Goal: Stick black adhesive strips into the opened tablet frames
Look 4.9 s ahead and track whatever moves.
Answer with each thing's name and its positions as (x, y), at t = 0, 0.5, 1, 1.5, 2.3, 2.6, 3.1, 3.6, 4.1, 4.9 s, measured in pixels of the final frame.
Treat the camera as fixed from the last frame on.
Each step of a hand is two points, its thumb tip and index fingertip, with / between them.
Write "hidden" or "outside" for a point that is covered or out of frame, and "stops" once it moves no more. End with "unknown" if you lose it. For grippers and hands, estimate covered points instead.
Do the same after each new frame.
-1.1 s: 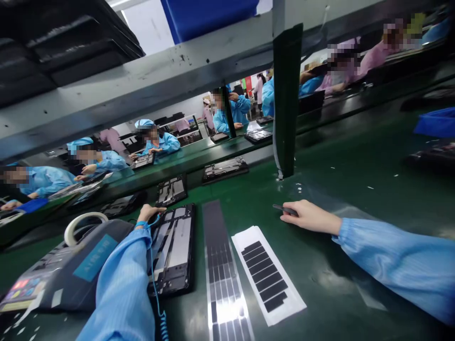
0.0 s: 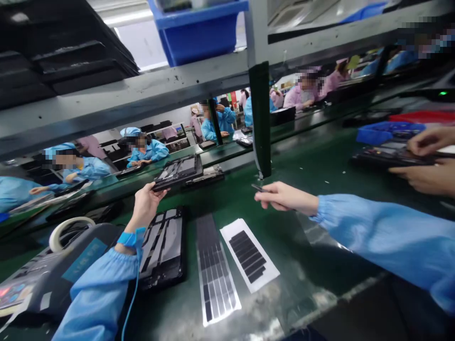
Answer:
black tweezers: (260, 189) (309, 193) (338, 201) (272, 248) (273, 211) (273, 213) (271, 222) (262, 202) (211, 249) (216, 231)
opened tablet frame: (178, 173) (269, 206) (283, 233) stops
black adhesive strip: (257, 275) (257, 275) (257, 275) (257, 275) (260, 232) (260, 232) (259, 232) hidden hidden hidden
left hand: (156, 185)/(158, 184) (240, 233)/(246, 227) (249, 267)/(253, 250) (251, 271)/(253, 251) (253, 247)/(249, 234) (252, 248)/(251, 237) (251, 248)/(252, 240) (231, 240)/(239, 236) (205, 264)/(210, 235) (203, 267)/(210, 233)
right hand: (255, 195)/(261, 202) (287, 204)/(292, 205) (314, 199)/(313, 207) (262, 264)/(261, 259) (259, 215)/(269, 221) (257, 217)/(268, 224) (256, 223)/(264, 231) (245, 212)/(252, 212) (200, 262)/(206, 261) (205, 240)/(211, 241)

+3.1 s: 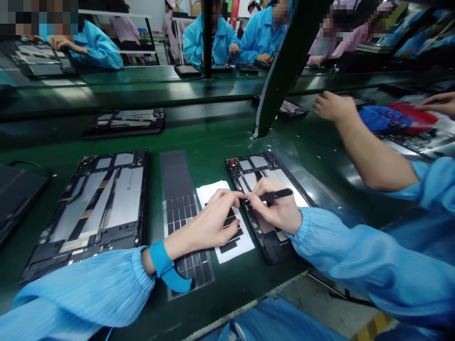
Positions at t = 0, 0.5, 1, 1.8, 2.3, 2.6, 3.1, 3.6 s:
black tweezers: (270, 196) (273, 172) (186, 223) (200, 206) (250, 170) (252, 165) stops
left hand: (236, 220)/(240, 213) (212, 209)/(223, 204) (173, 229)/(181, 195) (170, 233)/(182, 193) (238, 216)/(237, 209) (233, 216)/(230, 216) (235, 218)/(236, 222) (234, 219)/(240, 221)
right hand: (250, 194)/(258, 204) (244, 180)/(251, 182) (167, 239)/(177, 236) (180, 220)/(189, 218) (240, 176)/(245, 182) (240, 171)/(245, 177) (242, 170)/(248, 176) (244, 168)/(247, 172)

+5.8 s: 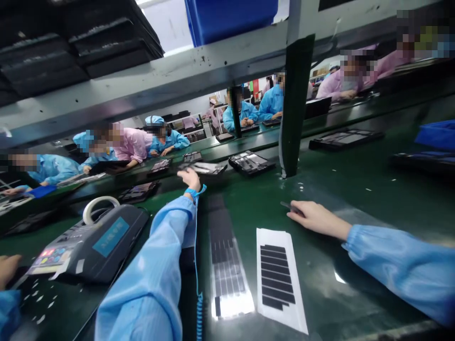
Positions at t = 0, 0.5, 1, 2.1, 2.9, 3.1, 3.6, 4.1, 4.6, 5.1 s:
black tweezers: (291, 208) (273, 174) (253, 162) (425, 258) (284, 247) (284, 248) (301, 209) (298, 214) (300, 223) (298, 208)
opened tablet frame: (204, 170) (191, 181) (142, 193) stops
opened tablet frame: (250, 163) (250, 163) (237, 165) (323, 242) (303, 239) stops
black adhesive strip: (272, 303) (272, 303) (272, 303) (272, 303) (272, 303) (272, 303) (282, 230) (280, 228) (280, 227) hidden
left hand: (193, 164)/(190, 165) (211, 172)/(209, 173) (227, 172)/(226, 172) (279, 285)/(279, 245) (267, 266)/(275, 243) (267, 266)/(276, 243) (270, 242)/(272, 236) (271, 246)/(275, 238) (270, 246)/(273, 243) (254, 235)/(261, 237)
right hand: (286, 212)/(289, 212) (272, 184)/(277, 188) (253, 162)/(254, 166) (388, 253)/(401, 261) (274, 259)/(275, 256) (271, 258)/(274, 258) (286, 208)/(296, 215) (282, 216)/(291, 224) (284, 226)/(291, 231) (275, 219)/(279, 220)

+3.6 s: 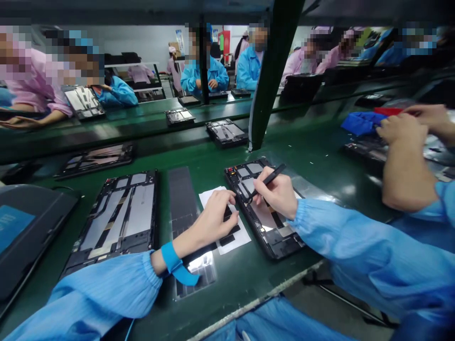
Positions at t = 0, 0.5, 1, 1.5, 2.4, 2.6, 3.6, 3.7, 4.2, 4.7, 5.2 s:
black tweezers: (267, 180) (263, 184) (265, 193) (268, 180) (190, 207) (199, 186) (238, 168) stops
opened tablet frame: (264, 208) (264, 208) (264, 208) (264, 208) (264, 208) (264, 208) (264, 208) (264, 208) (264, 208) (264, 208) (274, 206)
left hand: (235, 213)/(237, 207) (235, 217)/(240, 209) (235, 217)/(238, 214) (221, 208)/(227, 210) (182, 228)/(186, 221) (182, 227)/(182, 222) (237, 220)/(236, 216) (236, 220)/(235, 216) (238, 220)/(241, 222) (233, 222)/(244, 225) (243, 230)/(250, 203)
right hand: (254, 179)/(262, 186) (249, 188)/(256, 194) (250, 197)/(256, 202) (244, 192)/(248, 192) (177, 217)/(187, 216) (184, 193)/(195, 195) (234, 176)/(237, 181) stops

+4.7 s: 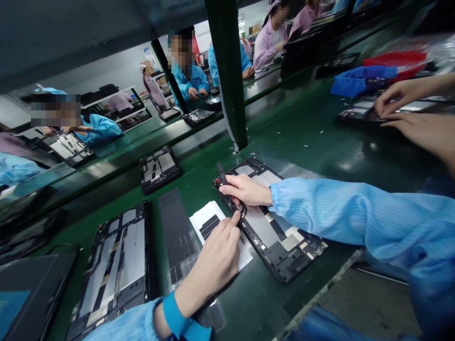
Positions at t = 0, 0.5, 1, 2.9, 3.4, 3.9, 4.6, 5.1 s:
black tweezers: (224, 179) (224, 179) (282, 169) (232, 210) (238, 186) (254, 191) (289, 204) (252, 254)
opened tablet frame: (269, 218) (269, 219) (274, 215) (168, 156) stops
opened tablet frame: (159, 169) (159, 169) (159, 169) (159, 169) (197, 182) (257, 204) (253, 219) (253, 219)
left hand: (232, 245)/(243, 245) (242, 253)/(243, 220) (237, 205)/(225, 227) (99, 203)/(100, 204) unknown
right hand: (219, 189)/(224, 194) (219, 189)/(225, 194) (272, 172)/(281, 176) (226, 216)/(235, 217) (225, 198)/(232, 199) (273, 180)/(276, 201) (270, 184)/(271, 215) (240, 275)/(242, 268)

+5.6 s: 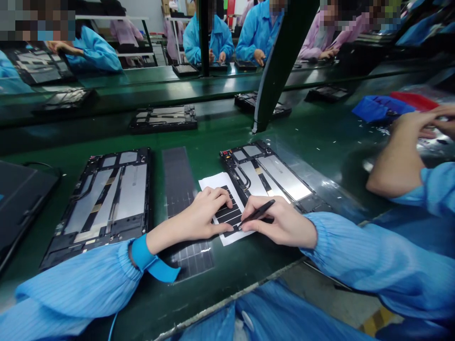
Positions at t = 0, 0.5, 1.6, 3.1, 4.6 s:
black tweezers: (257, 213) (274, 160) (266, 174) (183, 237) (244, 154)
black adhesive strip: (231, 230) (248, 184) (244, 185) hidden hidden
left hand: (235, 229)/(232, 212) (235, 204)/(234, 197) (232, 202)/(241, 189) (172, 247)/(185, 214) (237, 209)/(239, 200)
right hand: (240, 226)/(244, 224) (254, 162)/(267, 170) (249, 176)/(257, 184) (164, 257)/(175, 256) (236, 156)/(239, 164)

